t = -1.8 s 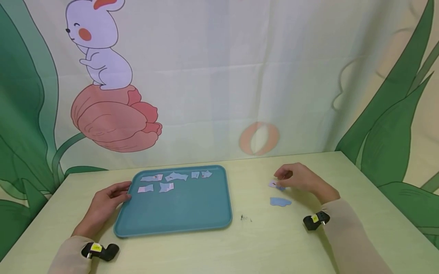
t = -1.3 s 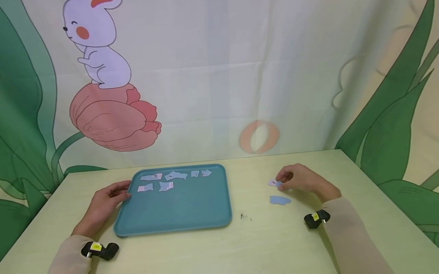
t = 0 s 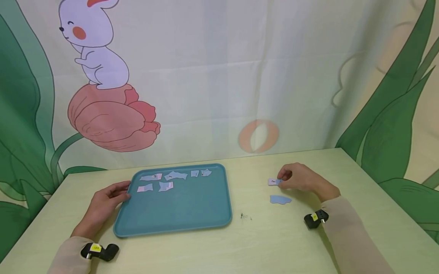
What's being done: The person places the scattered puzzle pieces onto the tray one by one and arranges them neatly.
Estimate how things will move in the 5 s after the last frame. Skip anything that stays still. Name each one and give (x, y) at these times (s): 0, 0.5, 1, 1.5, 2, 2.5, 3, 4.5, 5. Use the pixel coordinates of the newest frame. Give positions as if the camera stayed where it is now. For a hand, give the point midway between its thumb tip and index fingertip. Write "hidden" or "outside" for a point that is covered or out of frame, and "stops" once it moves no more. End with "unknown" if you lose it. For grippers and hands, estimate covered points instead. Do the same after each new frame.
pink and blue puzzle piece: (276, 182) (276, 179) (271, 175) (258, 175) (239, 175) (215, 175) (197, 178) (185, 185) (184, 185)
right hand: (274, 180) (273, 177) (269, 173) (257, 173) (240, 174) (218, 174) (201, 176) (190, 180) (189, 180)

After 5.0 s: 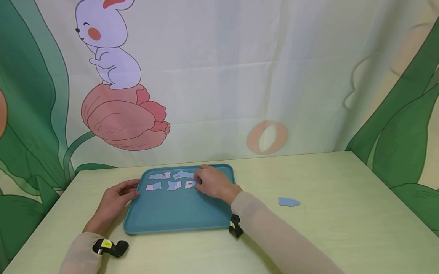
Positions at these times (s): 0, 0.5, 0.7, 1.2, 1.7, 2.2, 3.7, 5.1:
right hand: (197, 180) (196, 179) (197, 179) (204, 175) (227, 170) (251, 173) (279, 197) (280, 195)

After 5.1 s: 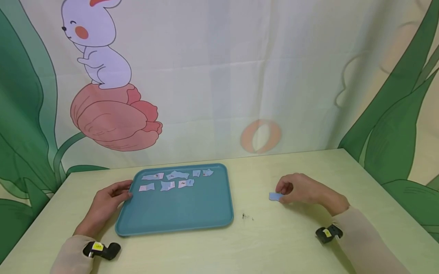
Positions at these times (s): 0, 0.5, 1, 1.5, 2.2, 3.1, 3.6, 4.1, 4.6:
plain blue puzzle piece: (276, 196) (275, 194) (271, 191) (257, 183) (218, 175) (205, 181) stops
right hand: (273, 194) (273, 192) (269, 188) (256, 181) (220, 173) (208, 177) stops

